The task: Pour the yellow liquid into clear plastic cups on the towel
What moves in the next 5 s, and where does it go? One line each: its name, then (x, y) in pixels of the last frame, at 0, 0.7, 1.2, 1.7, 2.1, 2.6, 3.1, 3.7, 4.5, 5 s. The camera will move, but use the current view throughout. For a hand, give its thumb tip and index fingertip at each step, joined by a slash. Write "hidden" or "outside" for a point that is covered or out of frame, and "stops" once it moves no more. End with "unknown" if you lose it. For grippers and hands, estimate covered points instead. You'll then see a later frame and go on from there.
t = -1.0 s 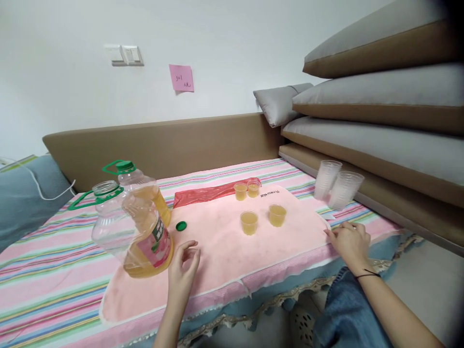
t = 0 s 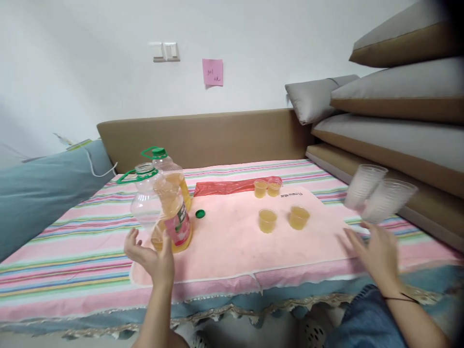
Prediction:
clear plastic cup: (299, 217) (300, 216) (285, 187) (206, 169) (172, 169) (171, 171) (173, 173) (173, 170) (174, 167) (174, 165)
large uncapped plastic bottle with pink label and green handle: (162, 213) (162, 213) (165, 212) (172, 214) (177, 216) (179, 216) stops
left hand: (168, 230)/(139, 228) (166, 226)/(134, 222) (181, 229)/(138, 221) (180, 232)/(138, 226) (177, 235)/(139, 228) stops

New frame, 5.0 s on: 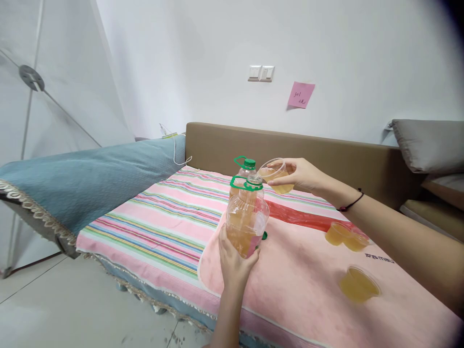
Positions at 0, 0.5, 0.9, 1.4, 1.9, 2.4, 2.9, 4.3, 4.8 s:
right hand: (268, 184)/(264, 170) (267, 183)/(264, 171) (267, 182)/(264, 170) (267, 183)/(263, 171) (268, 183)/(263, 171) (268, 184)/(263, 173) (267, 183)/(274, 179) (267, 182)/(264, 173) (265, 182)/(269, 174)

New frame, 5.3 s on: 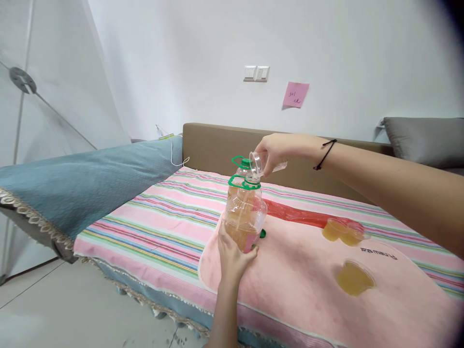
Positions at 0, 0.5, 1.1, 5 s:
clear plastic cup: (267, 162) (253, 163) (249, 169) hidden
clear plastic cup: (354, 277) (354, 277) (354, 277) (357, 265)
right hand: (264, 175)/(260, 168) (250, 169)/(246, 168) (246, 169)/(247, 181) (356, 263)/(360, 250)

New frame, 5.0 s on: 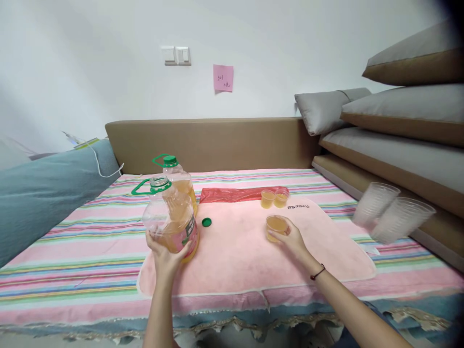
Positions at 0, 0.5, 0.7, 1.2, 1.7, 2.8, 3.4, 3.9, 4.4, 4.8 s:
clear plastic cup: (276, 229) (247, 202) (217, 192) (164, 187) (164, 189) (164, 189) (162, 187) stops
left hand: (193, 242)/(150, 228) (191, 243)/(146, 231) (189, 244)/(146, 234) (188, 246)/(148, 238) stops
right hand: (269, 230)/(274, 218) (238, 204)/(243, 189) (210, 194)/(215, 178) (164, 189)/(168, 174) (163, 190)/(169, 176) (163, 191)/(168, 176) (162, 191)/(166, 177) stops

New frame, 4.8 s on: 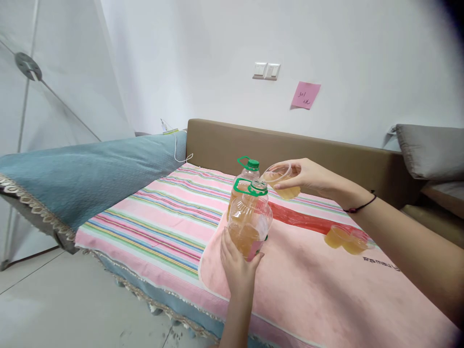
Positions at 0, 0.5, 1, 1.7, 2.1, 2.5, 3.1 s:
clear plastic cup: (283, 181) (283, 178) (283, 177) (283, 174) (282, 173) (281, 170) (279, 168)

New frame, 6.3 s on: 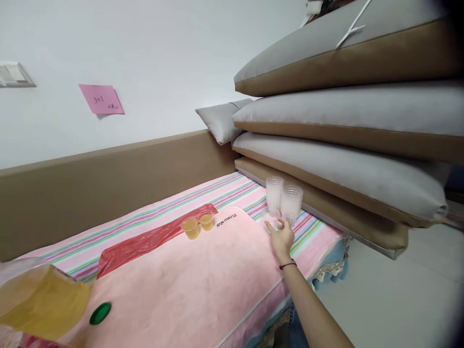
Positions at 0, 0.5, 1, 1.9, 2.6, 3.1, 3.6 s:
clear plastic cup: (191, 228) (191, 228) (191, 228) (192, 234) (153, 248) outside hidden
right hand: (268, 220)/(277, 219) (267, 222)/(278, 220) (246, 232)/(247, 247) (240, 236)/(239, 238) (228, 245)/(228, 247) (226, 258)/(226, 262) (203, 286)/(204, 282)

